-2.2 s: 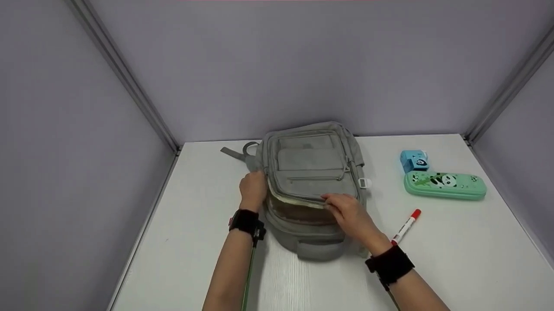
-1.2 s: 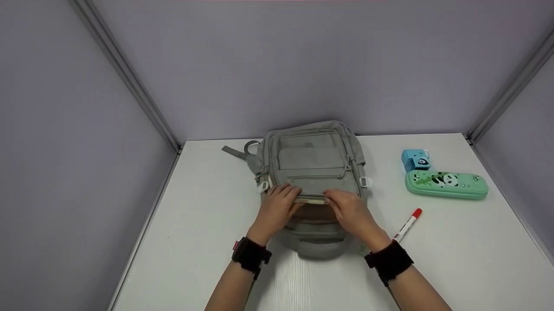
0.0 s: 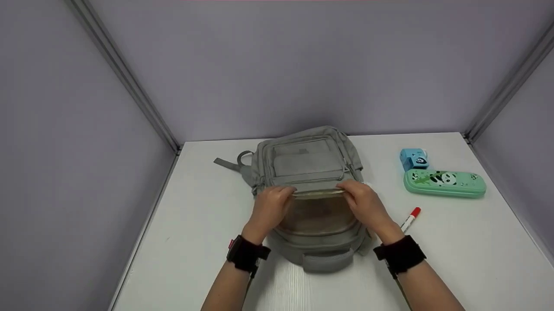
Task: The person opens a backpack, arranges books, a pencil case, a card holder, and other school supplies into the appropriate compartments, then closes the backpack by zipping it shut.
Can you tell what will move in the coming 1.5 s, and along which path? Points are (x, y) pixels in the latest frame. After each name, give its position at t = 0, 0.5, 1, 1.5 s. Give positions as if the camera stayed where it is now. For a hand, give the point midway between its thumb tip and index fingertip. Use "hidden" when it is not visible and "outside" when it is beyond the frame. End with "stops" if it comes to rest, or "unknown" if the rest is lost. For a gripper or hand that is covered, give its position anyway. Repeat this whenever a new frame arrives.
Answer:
left hand: (294, 193) (289, 179) (271, 166) (267, 161)
right hand: (337, 189) (336, 173) (360, 166) (395, 184)

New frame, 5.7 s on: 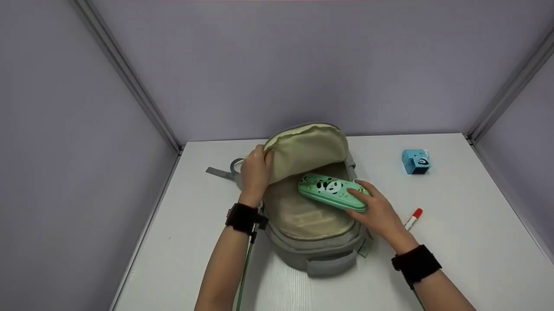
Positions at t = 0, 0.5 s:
green panda pencil case: (334, 192) (310, 196)
right hand: (347, 200) (324, 209)

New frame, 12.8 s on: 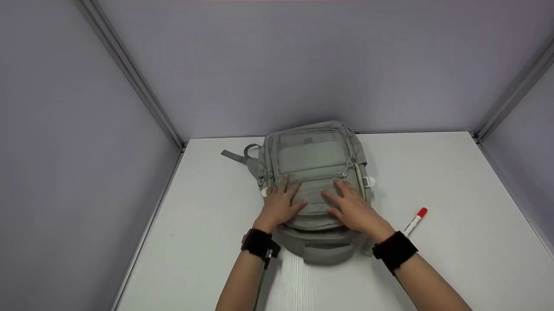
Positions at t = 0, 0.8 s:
left hand: (302, 191) (266, 172)

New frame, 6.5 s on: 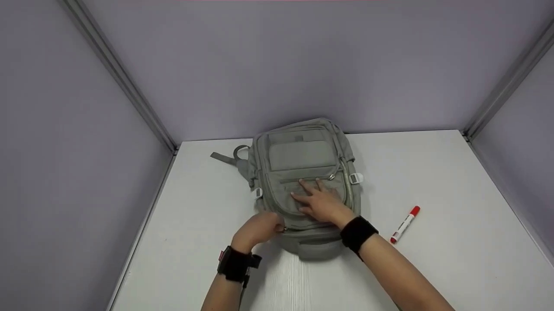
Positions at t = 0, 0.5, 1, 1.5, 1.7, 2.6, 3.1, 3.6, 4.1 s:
left hand: (277, 231) (282, 229) (283, 229) (288, 221) (284, 217) (284, 222) (285, 221) (312, 227) (319, 222)
right hand: (294, 202) (292, 207) (287, 233) (288, 227) (290, 227) (314, 231) (345, 221) (339, 226) (335, 222)

